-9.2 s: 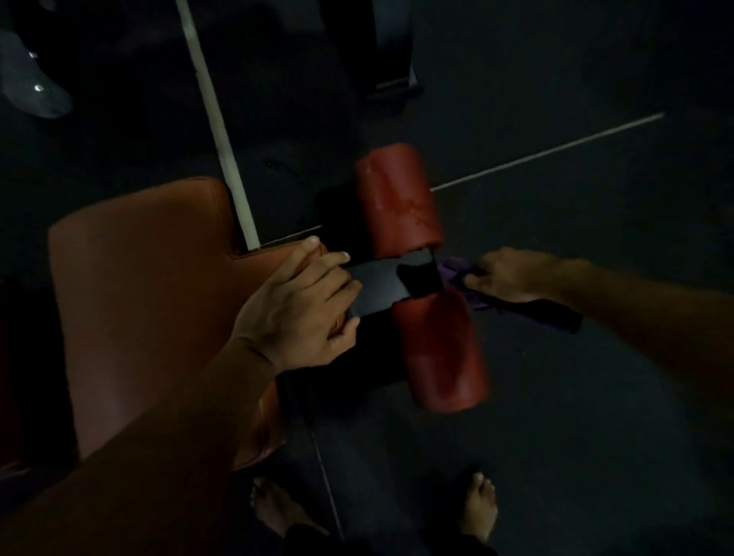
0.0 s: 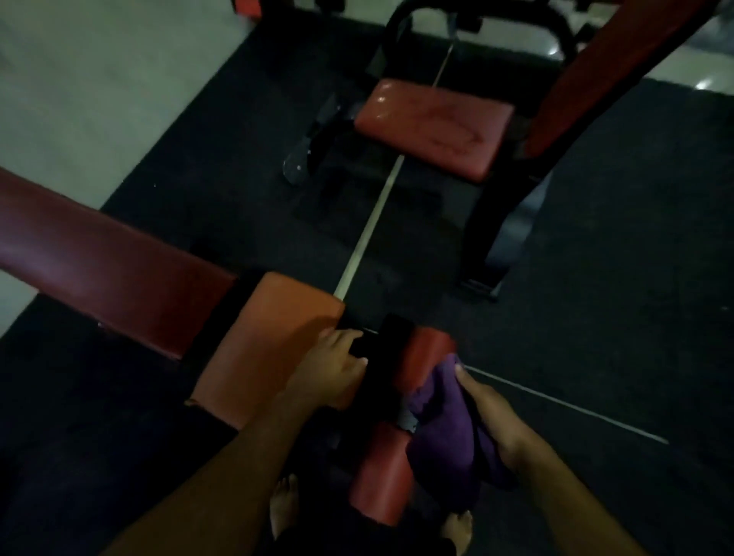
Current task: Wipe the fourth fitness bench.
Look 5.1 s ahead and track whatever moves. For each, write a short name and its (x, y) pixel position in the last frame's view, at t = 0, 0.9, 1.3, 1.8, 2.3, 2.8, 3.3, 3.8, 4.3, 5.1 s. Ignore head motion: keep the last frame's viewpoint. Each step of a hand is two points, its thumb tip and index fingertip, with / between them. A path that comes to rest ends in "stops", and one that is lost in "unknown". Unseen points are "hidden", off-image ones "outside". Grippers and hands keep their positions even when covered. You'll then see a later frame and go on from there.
purple cleaning cloth: (447, 436) outside outside outside (687, 35) (412, 28) (263, 76) outside outside (452, 48)
left hand: (364, 358)/(360, 330) (550, 337)/(523, 296) (616, 241)/(590, 216) (642, 109)/(613, 93) (506, 78)/(472, 78) (311, 145)/(286, 154) (203, 186)/(179, 217) (147, 51)/(126, 72) outside (370, 37)/(380, 34)
right hand: (446, 367)/(426, 387) outside outside outside (666, 5)/outside (390, 2)/(378, 9) (218, 49)/(210, 65) outside outside (474, 23)/(480, 32)

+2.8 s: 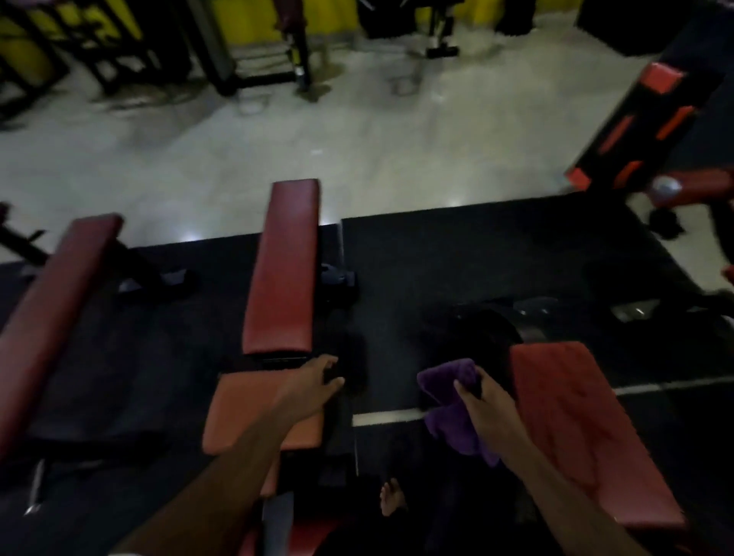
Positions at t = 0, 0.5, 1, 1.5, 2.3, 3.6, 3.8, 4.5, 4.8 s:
purple cleaning cloth: (454, 410) (351, 332) (424, 246) (508, 248) (528, 439) (558, 507) (548, 506) (561, 506) (546, 476)
left hand: (337, 384)/(332, 367) (258, 352)/(246, 346) (354, 249)/(343, 243) (470, 225)/(477, 221) (513, 347)/(533, 349) (536, 415)/(561, 410) (533, 412)/(560, 410) (540, 406)/(568, 405) (540, 405)/(568, 405)
right hand: (456, 383)/(455, 373) (342, 304)/(340, 299) (421, 228)/(419, 226) (521, 242)/(525, 242) (562, 451)/(571, 460) (572, 524)/(575, 527) (564, 526)/(577, 537) (562, 486)/(583, 508) (545, 450)/(563, 464)

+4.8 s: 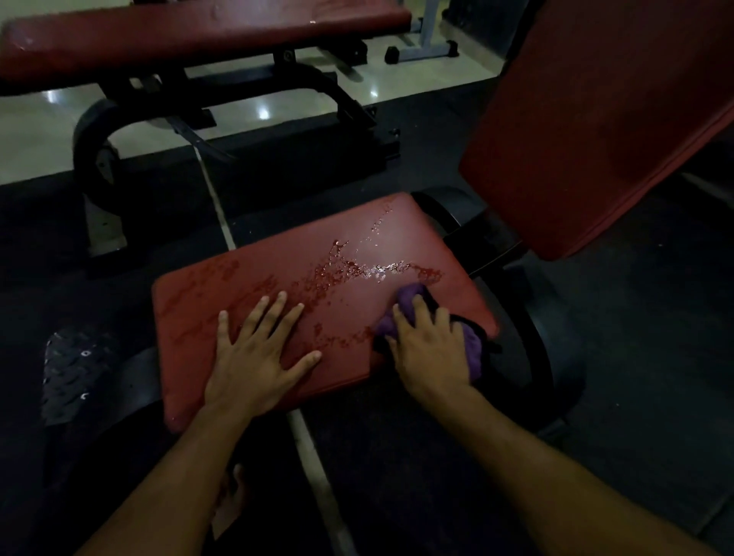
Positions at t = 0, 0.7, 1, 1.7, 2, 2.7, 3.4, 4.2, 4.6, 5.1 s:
purple cleaning cloth: (434, 332) (455, 339) (422, 313) (439, 256) (405, 204) (441, 252) (400, 287) (401, 316) (363, 224) (400, 324)
right hand: (391, 337)/(401, 309) (417, 351)/(423, 326) (396, 317)/(400, 297) (406, 253)/(415, 227) (380, 202)/(385, 187) (416, 248)/(422, 223) (365, 311)/(361, 274) (374, 340)/(359, 304) (327, 229)/(325, 210) (373, 351)/(358, 323)

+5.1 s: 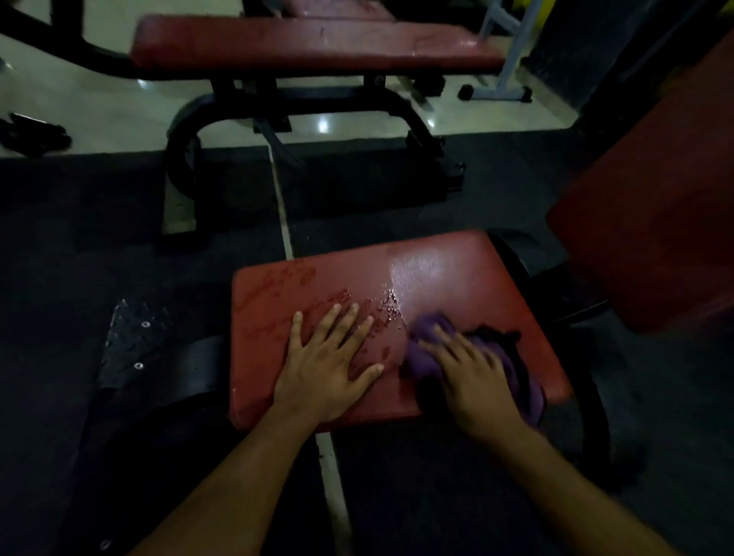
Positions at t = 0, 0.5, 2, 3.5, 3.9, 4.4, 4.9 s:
purple cleaning cloth: (470, 365) (467, 377) (354, 395) (351, 291) (311, 371) (292, 285) (281, 393)
left hand: (379, 363)/(367, 317) (317, 337)/(312, 298) (288, 325)/(290, 297) (287, 323)/(286, 296) (207, 357)/(188, 335) stops
right hand: (440, 387)/(424, 354) (450, 354)/(459, 330) (351, 413)/(322, 377) (324, 292)/(314, 266) (276, 403)/(255, 365) (250, 276)/(248, 258) (274, 440)/(230, 418)

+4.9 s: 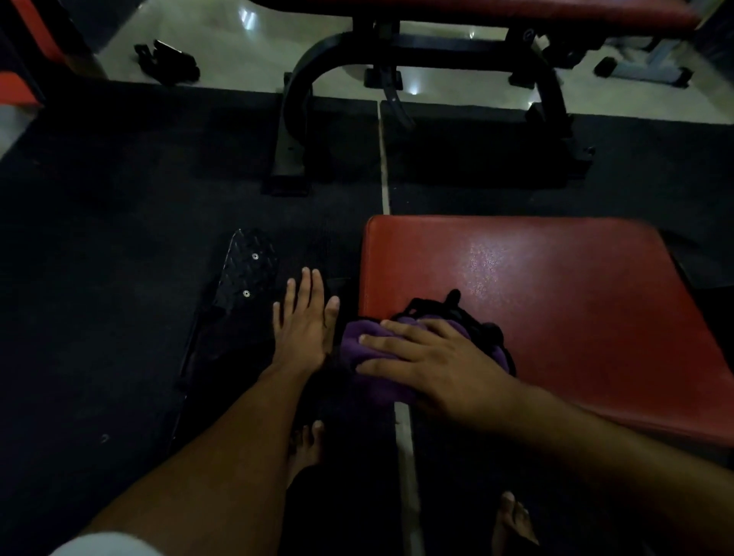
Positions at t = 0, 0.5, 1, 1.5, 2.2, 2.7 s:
purple cleaning cloth: (417, 351) (389, 223) (388, 328) (376, 256) (433, 433) outside
left hand: (330, 298)/(312, 271) (329, 298)/(311, 270) (327, 303)/(311, 271) (322, 302)/(310, 270) (367, 287)/(360, 252) (503, 370)/(518, 325)
right hand: (403, 397)/(363, 363) (354, 214)/(353, 206) (348, 376)/(346, 361) (346, 259)/(357, 249) (421, 438)/(426, 409) outside

